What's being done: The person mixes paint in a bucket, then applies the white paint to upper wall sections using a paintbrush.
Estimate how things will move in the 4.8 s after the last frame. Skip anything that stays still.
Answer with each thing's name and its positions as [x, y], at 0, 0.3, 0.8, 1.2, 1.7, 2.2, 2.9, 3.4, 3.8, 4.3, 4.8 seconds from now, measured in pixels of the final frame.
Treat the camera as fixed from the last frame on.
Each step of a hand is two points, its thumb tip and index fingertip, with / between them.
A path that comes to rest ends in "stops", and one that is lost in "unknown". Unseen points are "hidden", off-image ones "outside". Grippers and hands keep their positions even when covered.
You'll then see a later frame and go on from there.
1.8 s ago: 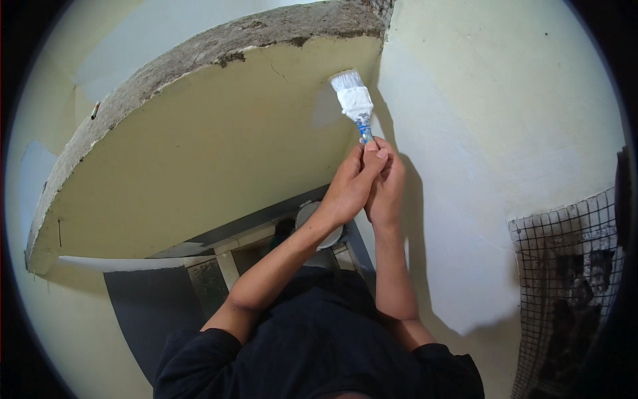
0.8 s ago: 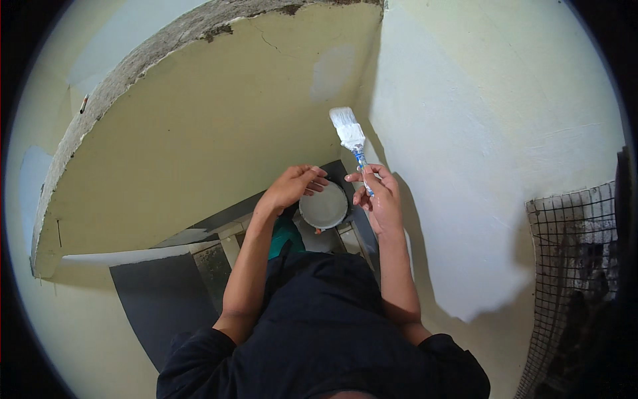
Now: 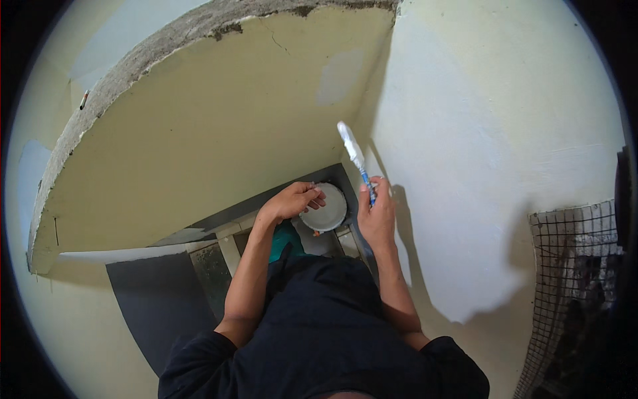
paintbrush with blue handle: [357, 159] [348, 181] [348, 190] [355, 199] [361, 200] [362, 196] [295, 116] [253, 83] [288, 76] [348, 84] [364, 103]
left hand: [319, 190]/[323, 200] [327, 202]/[327, 214] [327, 210]/[329, 219] [331, 215]/[333, 224] [348, 223]/[348, 236] [356, 228]/[354, 239] [329, 223]/[331, 236] [309, 210]/[314, 226] [306, 205]/[315, 218] [325, 223]/[332, 236] [316, 198]/[341, 215]
right hand: [366, 186]/[372, 182] [355, 200]/[359, 197] [356, 214]/[360, 213] [362, 224]/[365, 223] [371, 224]/[372, 225] [375, 216]/[373, 220] [333, 145]/[338, 133] [290, 86]/[290, 81] [328, 95]/[335, 91] [378, 121]/[385, 119] [363, 154]/[372, 144]

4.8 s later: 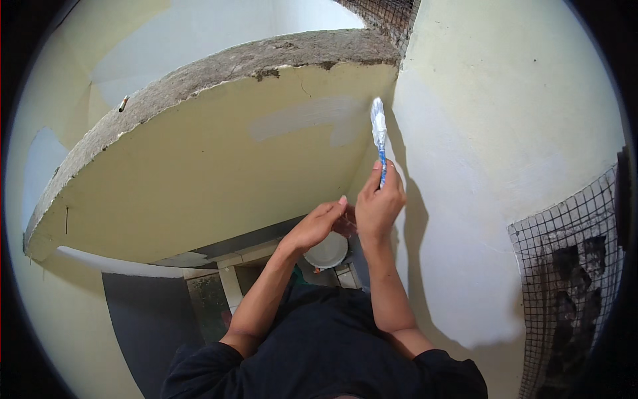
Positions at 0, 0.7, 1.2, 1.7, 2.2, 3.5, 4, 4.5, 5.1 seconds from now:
paintbrush with blue handle: [380, 136] [290, 136] [271, 163] [369, 142] [374, 153] [350, 210] [362, 190] [371, 97] [386, 110]
left hand: [344, 200]/[359, 216] [266, 186]/[291, 169] [276, 213]/[300, 194] [370, 199]/[374, 186] [370, 223]/[366, 201] [334, 285]/[334, 266] [344, 253]/[350, 242] [377, 124]/[379, 128] [403, 151]/[394, 146]
right hand: [379, 166]/[384, 162] [278, 177]/[295, 161] [282, 206]/[287, 188] [386, 180]/[373, 174] [376, 184]/[371, 178] [355, 232]/[352, 228] [369, 215]/[364, 214] [380, 120]/[373, 127] [395, 137]/[385, 145]

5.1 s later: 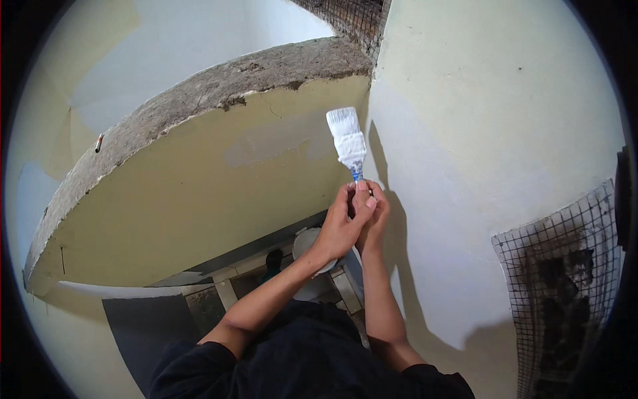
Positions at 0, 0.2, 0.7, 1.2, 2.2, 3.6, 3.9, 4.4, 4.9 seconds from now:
paintbrush with blue handle: [352, 154] [361, 145] [358, 159] [360, 132] [346, 176] [332, 190] [336, 177] [327, 182] [325, 206]
left hand: [371, 200]/[364, 189] [383, 196]/[370, 183] [380, 203]/[371, 195] [377, 174]/[372, 170] [356, 198]/[357, 203] [339, 201]/[342, 209] [346, 197]/[347, 202] [337, 206]/[339, 206] [336, 223]/[338, 227]
right hand: [362, 184]/[353, 190] [371, 179]/[360, 185] [368, 187]/[360, 192] [369, 161]/[362, 169] [355, 193]/[351, 202] [338, 201]/[338, 209] [343, 192]/[341, 200] [330, 203]/[336, 199] [330, 224]/[333, 221]

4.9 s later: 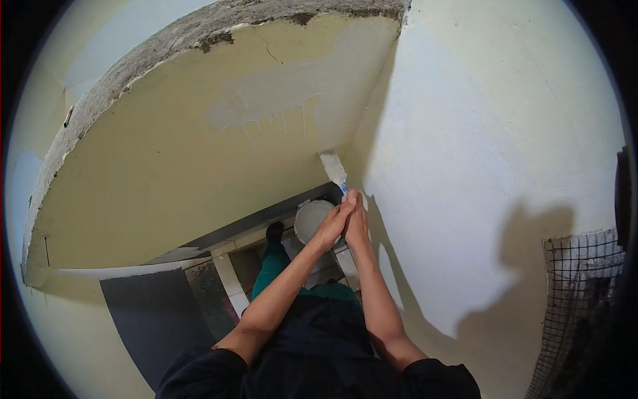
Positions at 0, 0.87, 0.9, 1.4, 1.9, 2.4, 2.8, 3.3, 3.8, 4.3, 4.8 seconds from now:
paintbrush with blue handle: [338, 175] [308, 117] [310, 118] [308, 135] [310, 183] [292, 168] [266, 135] [247, 161] [238, 139] [275, 175] [286, 249]
left hand: [353, 199]/[353, 205] [337, 121]/[370, 137] [341, 135]/[372, 143] [330, 186]/[329, 174] [327, 216]/[332, 218] [307, 185]/[326, 195] [292, 177]/[339, 189] [249, 155]/[286, 162] [268, 203]/[300, 179] [297, 229]/[301, 220] [299, 281]/[313, 281]
right hand: [343, 200]/[348, 196] [337, 127]/[345, 129] [340, 134]/[349, 134] [323, 163]/[314, 169] [323, 202]/[318, 209] [306, 178]/[301, 188] [301, 169]/[298, 179] [267, 175]/[270, 174] [258, 181]/[269, 162] [293, 217]/[281, 208] [298, 266]/[291, 265]

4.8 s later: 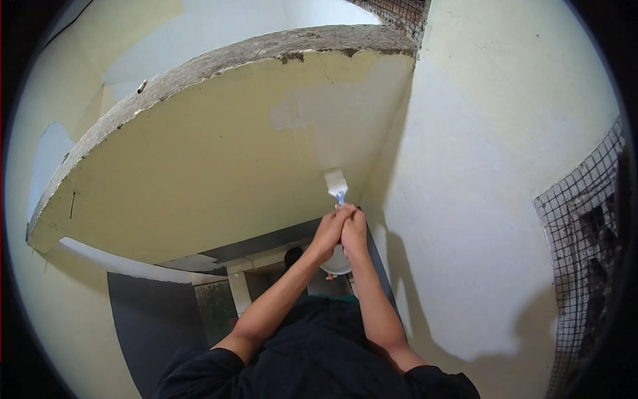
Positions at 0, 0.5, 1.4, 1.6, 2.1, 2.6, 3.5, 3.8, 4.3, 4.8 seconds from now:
paintbrush with blue handle: [338, 188] [323, 137] [294, 136] [299, 82] [310, 68] [330, 74] [351, 80] [372, 68] [383, 79] [385, 96]
left hand: [348, 206]/[356, 215] [349, 182]/[345, 179] [319, 191]/[300, 173] [326, 149]/[304, 132] [335, 120]/[314, 111] [355, 127]/[331, 117] [374, 117]/[352, 114] [396, 110]/[369, 103] [406, 117]/[381, 109] [405, 129]/[388, 128]
right hand: [344, 205]/[337, 208] [336, 173]/[326, 177] [307, 174]/[299, 184] [311, 132]/[301, 145] [322, 110]/[310, 124] [342, 116]/[330, 129] [362, 112]/[353, 126] [384, 102]/[371, 114] [393, 110]/[383, 122] [398, 120]/[388, 125]

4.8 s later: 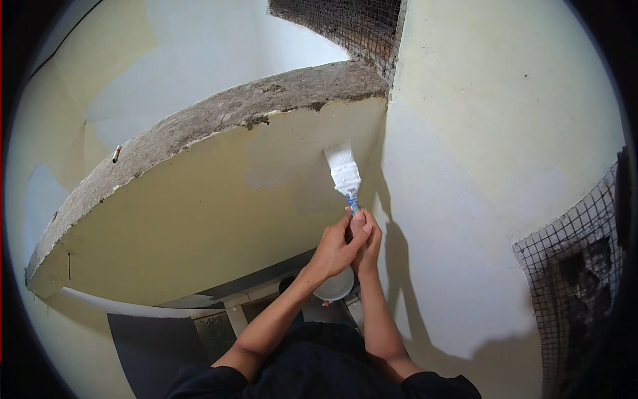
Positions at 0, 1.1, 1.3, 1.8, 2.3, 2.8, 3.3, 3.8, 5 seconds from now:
paintbrush with blue handle: [347, 182] [318, 223] [322, 208] [310, 234] [257, 230] [261, 219] [279, 255] [263, 243] [279, 262]
left hand: [368, 224]/[353, 212] [329, 239]/[338, 243] [336, 238]/[343, 239] [314, 253]/[322, 258] [267, 248]/[287, 259] [277, 257]/[286, 255] [286, 274]/[297, 279] [275, 273]/[292, 276] [283, 277]/[295, 282]
right hand: [361, 212]/[352, 212] [329, 237]/[321, 241] [332, 235]/[324, 233] [316, 252]/[311, 253] [271, 245]/[262, 251] [272, 251]/[267, 250] [287, 272]/[283, 274] [277, 265]/[269, 266] [286, 274]/[282, 278]

